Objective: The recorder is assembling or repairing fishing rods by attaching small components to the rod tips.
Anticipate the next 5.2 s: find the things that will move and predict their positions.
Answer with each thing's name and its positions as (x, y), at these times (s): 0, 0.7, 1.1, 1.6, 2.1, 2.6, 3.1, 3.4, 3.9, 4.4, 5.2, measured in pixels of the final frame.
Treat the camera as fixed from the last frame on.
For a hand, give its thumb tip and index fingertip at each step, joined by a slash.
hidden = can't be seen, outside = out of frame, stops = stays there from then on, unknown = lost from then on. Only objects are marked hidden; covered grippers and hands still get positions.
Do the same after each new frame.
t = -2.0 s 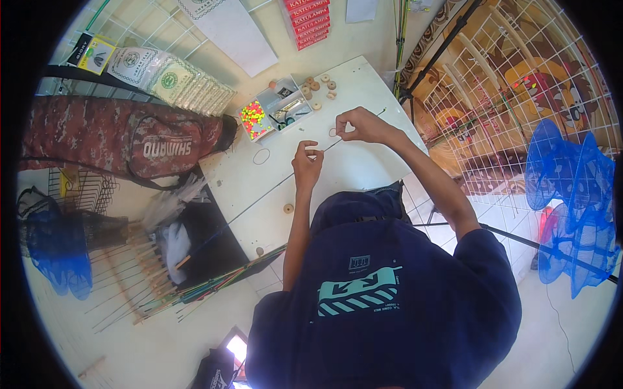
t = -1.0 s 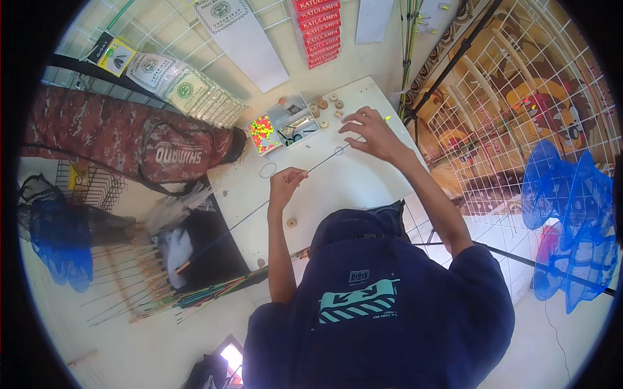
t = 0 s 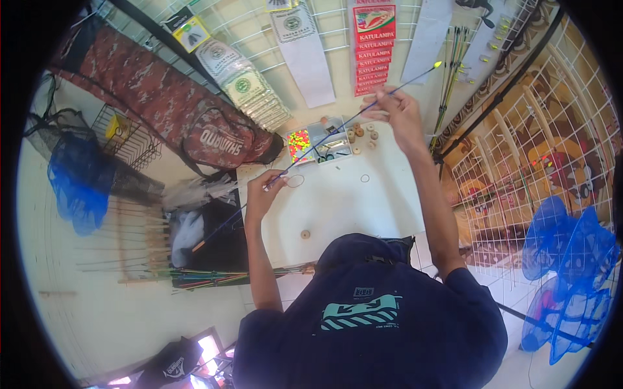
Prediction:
thin blue fishing rod with wooden handle: (297, 161) (253, 137) (255, 96) (269, 79) (268, 64) (268, 57) (267, 59) (272, 67) (289, 81) (294, 79) (293, 107)
left hand: (285, 181)/(284, 176) (274, 152)/(274, 148) (279, 108)/(279, 103) (287, 75)/(286, 73) (296, 62)/(294, 61) (294, 55)/(290, 55) (294, 57)/(292, 58) (307, 79)/(299, 68) (313, 105)/(309, 86) (316, 109)/(308, 91) (286, 213)/(277, 209)
right hand: (379, 93)/(372, 92) outside (333, 20)/outside (314, 140)/(314, 127) (332, 157)/(329, 154) (341, 189)/(339, 188) (355, 207)/(357, 208) (352, 206)/(355, 198) (353, 192)/(362, 179) (359, 200)/(363, 190) (384, 198)/(382, 191)

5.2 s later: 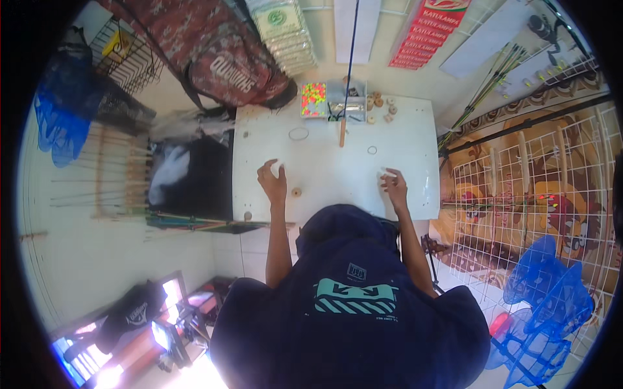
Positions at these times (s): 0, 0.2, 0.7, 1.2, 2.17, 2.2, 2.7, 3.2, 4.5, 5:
small wooden spool: (296, 193) (296, 193) (316, 179) (326, 169) (332, 159) (334, 159) (338, 160) (337, 158) (324, 155) (370, 174)
left hand: (283, 166)/(274, 159) (298, 193)/(285, 179) (319, 184)/(314, 169) (331, 179)/(325, 152) (333, 169)/(326, 148) (335, 170)/(329, 148) (342, 171)/(336, 151) (342, 175)/(334, 150) (327, 168)/(317, 141) (324, 151)/(322, 137)
right hand: (386, 177)/(386, 169) (389, 177)/(389, 170) (366, 166)/(367, 150) (365, 168)/(363, 168) (410, 150)/(411, 128) (400, 150)/(401, 127) (359, 169)/(355, 164) (360, 164)/(358, 129) (336, 176)/(332, 158) (372, 139)/(368, 146)

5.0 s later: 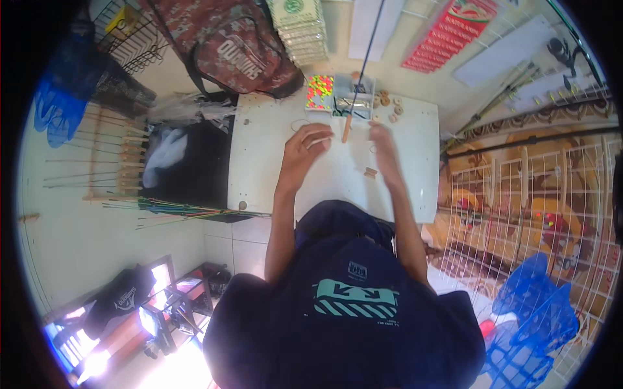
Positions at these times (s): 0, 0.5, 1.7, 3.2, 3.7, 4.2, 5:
small wooden spool: (370, 173) (345, 192) (326, 154) (295, 146) (317, 147) (307, 146) (320, 147)
left hand: (325, 147)/(324, 132) (343, 202)/(341, 185) (323, 167)/(322, 145) (301, 165)/(293, 139) (317, 167)/(312, 141) (312, 166)/(304, 140) (323, 168)/(317, 143)
right hand: (375, 137)/(369, 144) (359, 172)/(357, 169) (408, 128)/(400, 136) (431, 130)/(425, 138) (381, 129)/(379, 104) (413, 125)/(407, 136) (429, 125)/(428, 110)

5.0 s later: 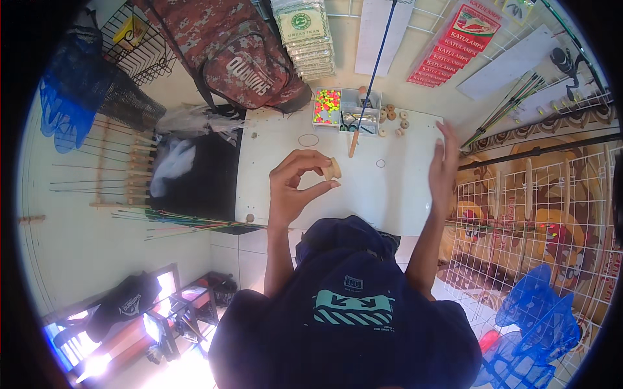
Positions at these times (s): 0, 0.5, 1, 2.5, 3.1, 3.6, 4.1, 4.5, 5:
small wooden spool: (331, 169) (328, 171) (324, 159) (340, 170) (337, 171) (337, 169) (317, 150) (301, 140) (315, 146)
left hand: (333, 185)/(327, 162) (331, 188)/(324, 165) (329, 175)/(319, 151) (341, 186)/(337, 162) (338, 189)/(334, 164) (338, 185)/(333, 161) (325, 166)/(308, 144) (310, 154)/(292, 134) (321, 158)/(307, 139)
right hand: (437, 142)/(436, 127) (371, 162)/(364, 175) (403, 160)/(397, 172) (409, 142)/(404, 122) (367, 166)/(362, 172) (410, 155)/(403, 162) (394, 191)/(393, 190) (393, 201)/(391, 200) (395, 198)/(393, 187)

